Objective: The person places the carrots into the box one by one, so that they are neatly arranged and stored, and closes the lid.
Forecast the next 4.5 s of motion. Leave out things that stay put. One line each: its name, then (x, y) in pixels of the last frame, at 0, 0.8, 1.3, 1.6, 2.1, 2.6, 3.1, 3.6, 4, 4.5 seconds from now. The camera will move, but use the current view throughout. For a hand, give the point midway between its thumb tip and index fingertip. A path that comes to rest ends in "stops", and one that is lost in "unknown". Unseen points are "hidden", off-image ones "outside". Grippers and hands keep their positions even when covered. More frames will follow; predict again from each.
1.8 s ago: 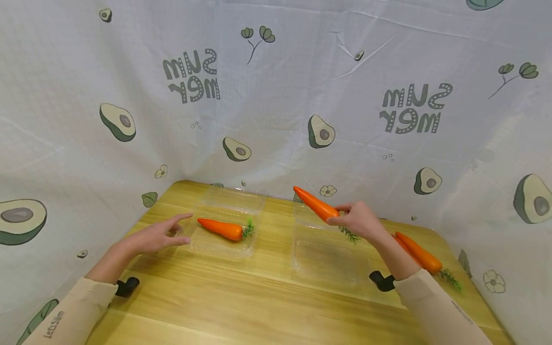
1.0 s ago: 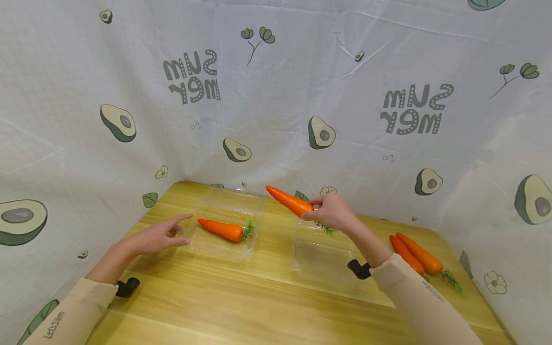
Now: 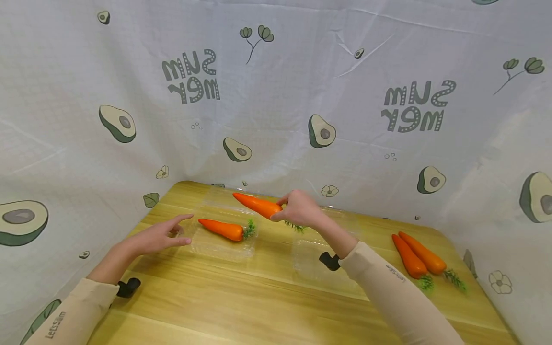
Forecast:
orange toy carrot with green leaves: (261, 206) (235, 216) (221, 226) (217, 231) (214, 240) stops
right hand: (283, 215) (256, 222) (247, 234) (244, 238) (242, 243) (242, 247) (238, 249) (242, 250) (237, 248) (244, 246)

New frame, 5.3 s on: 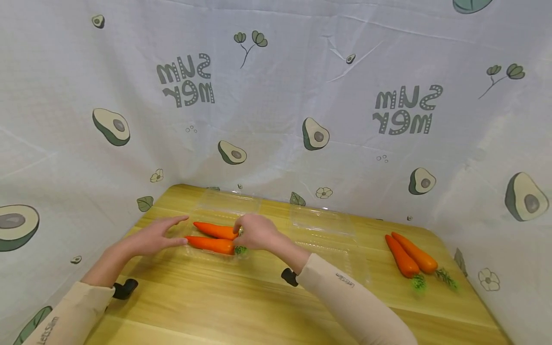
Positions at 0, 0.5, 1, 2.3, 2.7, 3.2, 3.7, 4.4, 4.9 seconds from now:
left hand: (196, 230) (211, 225) (228, 228) (273, 257) (285, 263) (297, 265) (306, 261) stops
right hand: (242, 242) (252, 239) (270, 238) (310, 247) (324, 249) (337, 250) (349, 251) (363, 252) (377, 254)

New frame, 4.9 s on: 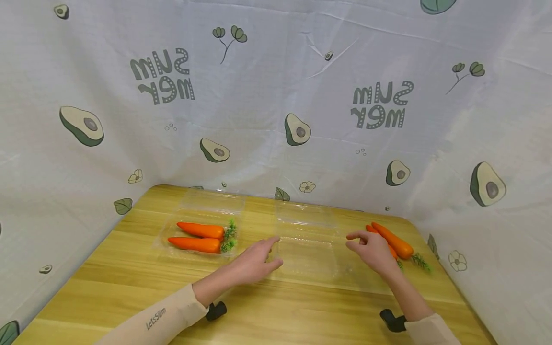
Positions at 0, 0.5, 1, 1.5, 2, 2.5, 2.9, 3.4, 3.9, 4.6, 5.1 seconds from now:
orange toy carrot with green leaves: (373, 233) (373, 233) (373, 233) (373, 233) (373, 233) (373, 233) (373, 233) (373, 233) (384, 248) (386, 250) (378, 247)
right hand: (358, 243) (368, 241) (377, 240) (387, 239) (396, 244) (402, 248) (402, 250) (401, 253) (401, 255) (399, 262) (399, 262)

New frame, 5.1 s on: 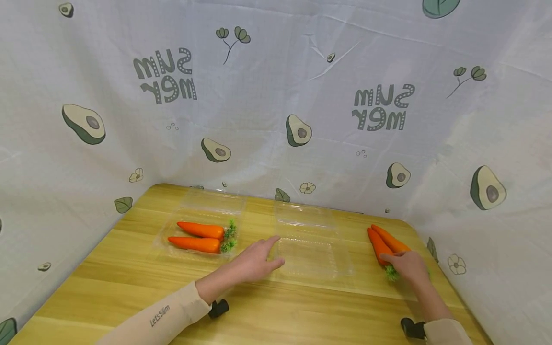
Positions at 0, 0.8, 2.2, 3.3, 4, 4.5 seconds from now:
orange toy carrot with green leaves: (380, 247) (378, 245) (364, 233) (348, 231) (339, 232) (331, 236)
right hand: (398, 264) (398, 259) (385, 244) (370, 242) (361, 242) (353, 246)

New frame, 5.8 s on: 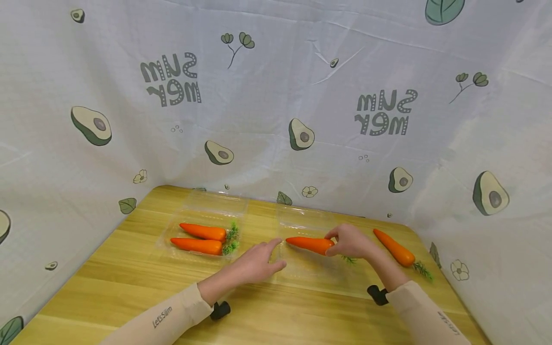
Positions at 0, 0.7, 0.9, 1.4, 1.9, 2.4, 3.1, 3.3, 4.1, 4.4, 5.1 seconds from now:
right hand: (336, 251) (333, 251) (334, 251) (332, 250) (331, 248) (335, 244) (353, 240) (361, 239) (381, 241) (387, 241) (398, 243)

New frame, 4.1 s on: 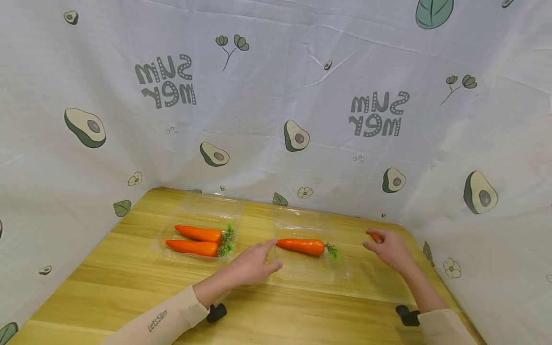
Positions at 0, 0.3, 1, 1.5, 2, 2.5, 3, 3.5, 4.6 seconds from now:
right hand: (376, 240) (382, 240) (393, 242) (403, 244) (408, 249) (409, 253) (411, 255) (416, 256) (415, 260)

